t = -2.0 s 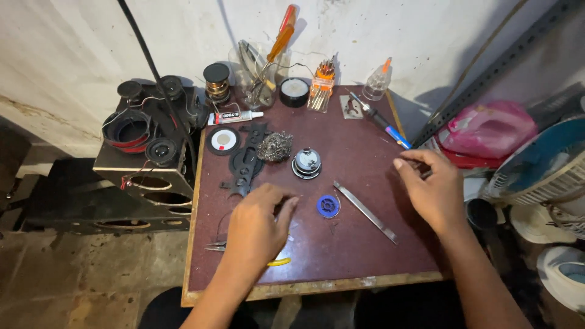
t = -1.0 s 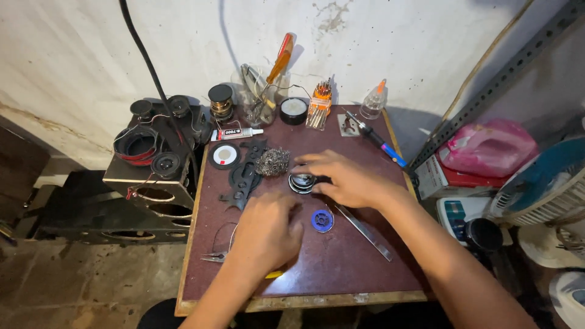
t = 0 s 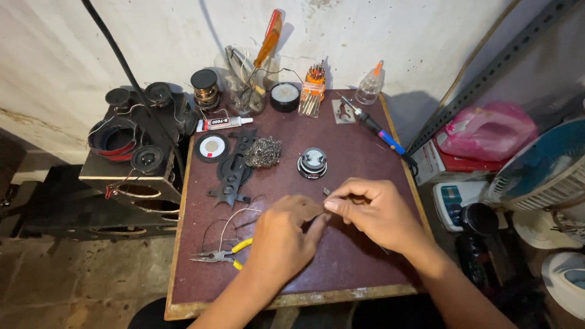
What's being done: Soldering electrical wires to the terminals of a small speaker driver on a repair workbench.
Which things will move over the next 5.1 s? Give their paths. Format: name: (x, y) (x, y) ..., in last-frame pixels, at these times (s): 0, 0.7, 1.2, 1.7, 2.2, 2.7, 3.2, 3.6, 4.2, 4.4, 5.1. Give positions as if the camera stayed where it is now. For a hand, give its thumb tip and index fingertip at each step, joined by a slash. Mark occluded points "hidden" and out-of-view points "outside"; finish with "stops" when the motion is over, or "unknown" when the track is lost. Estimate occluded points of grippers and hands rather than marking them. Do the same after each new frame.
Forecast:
small round silver speaker driver: (313, 163) (313, 163) (313, 163) (313, 163) (313, 195) (314, 208) (316, 208) (327, 157) (320, 156) stops
left hand: (325, 217)/(327, 215) (322, 223)/(326, 220) (253, 187)/(256, 178) (307, 221)/(307, 221) (318, 214)/(289, 184) (327, 229)/(290, 210) (326, 228)/(293, 212) (320, 214)/(314, 200) (331, 219)/(327, 216) (330, 217)/(330, 217) (319, 215)/(323, 218)
right hand: (328, 204)/(327, 207) (330, 208)/(333, 221) (330, 205)/(330, 216) (313, 176)/(310, 151) (313, 191)/(305, 176) (318, 209)/(299, 188) (325, 212)/(301, 189) (321, 159)/(321, 140) (344, 187)/(335, 178) (338, 219)/(332, 214) (345, 210)/(343, 205)

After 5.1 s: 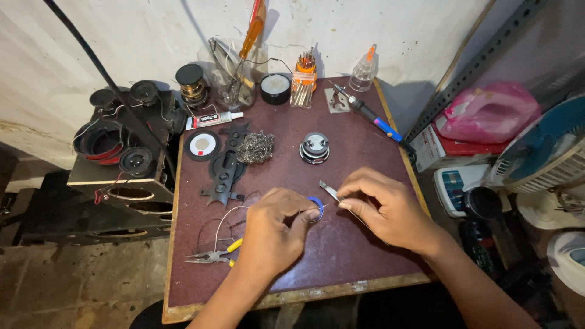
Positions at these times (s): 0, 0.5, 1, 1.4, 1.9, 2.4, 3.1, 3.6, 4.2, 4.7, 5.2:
blue-handled soldering iron: (367, 113) (367, 113) (367, 113) (368, 113) (398, 118) (406, 155) (435, 159) (402, 150) (399, 159) (390, 161) (389, 161)
short thin piece of wire: (323, 207) (325, 205) (314, 193) (309, 187) hidden hidden hidden (308, 195) (314, 166) (315, 162) (317, 161)
left hand: (314, 210)/(318, 213) (320, 209)/(321, 207) (306, 199)/(308, 202) (303, 195)/(304, 199) (315, 205)/(312, 193) (423, 167)/(408, 157) (454, 176)/(449, 174) (311, 209)/(303, 192) (311, 172)/(313, 168) (309, 167)/(309, 163) (310, 166)/(310, 164)
right hand: (341, 204)/(339, 199) (329, 203)/(326, 203) (385, 144)/(389, 132) (370, 125)/(380, 112) (406, 132)/(407, 118) (415, 169)/(415, 168) (459, 176)/(440, 149) (398, 150)/(400, 141) (396, 154)/(392, 148) (388, 157)/(383, 152) (383, 160)/(381, 151)

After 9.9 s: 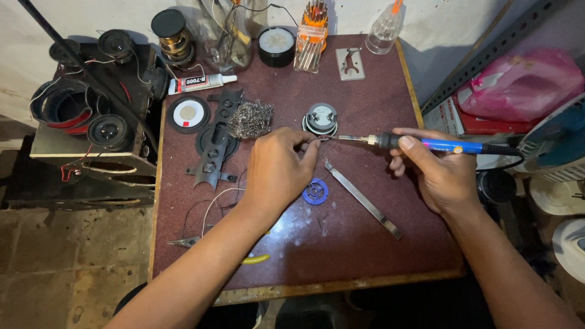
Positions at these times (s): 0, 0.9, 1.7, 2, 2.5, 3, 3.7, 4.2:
blue-handled soldering iron: (406, 143) (406, 142) (405, 142) (407, 142) (405, 142) (406, 142) (427, 137) (417, 158)
left hand: (314, 145)/(313, 144) (314, 145)/(315, 143) (314, 144)/(315, 143) (315, 145)/(315, 143) (314, 145)/(315, 144) (314, 144)/(315, 144) (318, 144)/(320, 137) (305, 137)/(309, 139)
right hand: (401, 141)/(398, 129) (401, 140)/(398, 129) (403, 141)/(397, 129) (406, 140)/(400, 129) (404, 141)/(398, 129) (404, 141)/(398, 129) (431, 134)/(419, 118) (420, 155)/(410, 138)

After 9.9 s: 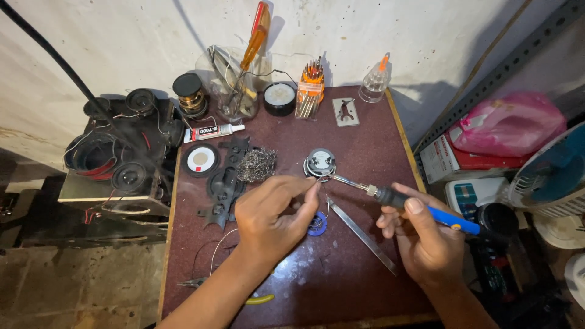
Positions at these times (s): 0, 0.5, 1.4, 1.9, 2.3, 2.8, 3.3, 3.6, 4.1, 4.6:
blue-handled soldering iron: (408, 203) (412, 202) (423, 193) (420, 194) (422, 190) (394, 190) (385, 196) (397, 188) (444, 195) (450, 200)
short thin piece of wire: (322, 180) (316, 180) (314, 184) (320, 181) (327, 187) (337, 197) (348, 208) (357, 206) (335, 191) (328, 189)
left hand: (317, 183)/(312, 186) (311, 184)/(312, 186) (308, 192)/(306, 194) (312, 188)/(313, 186) (305, 178)/(307, 178) (342, 208)/(336, 192) (350, 221)/(345, 201) (348, 219)/(349, 215) (329, 201)/(326, 199) (323, 198)/(318, 198)
right hand: (410, 203)/(396, 188) (415, 201)/(402, 185) (424, 188)/(413, 177) (419, 190)/(409, 176) (426, 187)/(414, 171) (372, 210)/(383, 178) (360, 214)/(370, 189) (372, 205)/(385, 180) (469, 204)/(449, 179) (480, 203)/(450, 180)

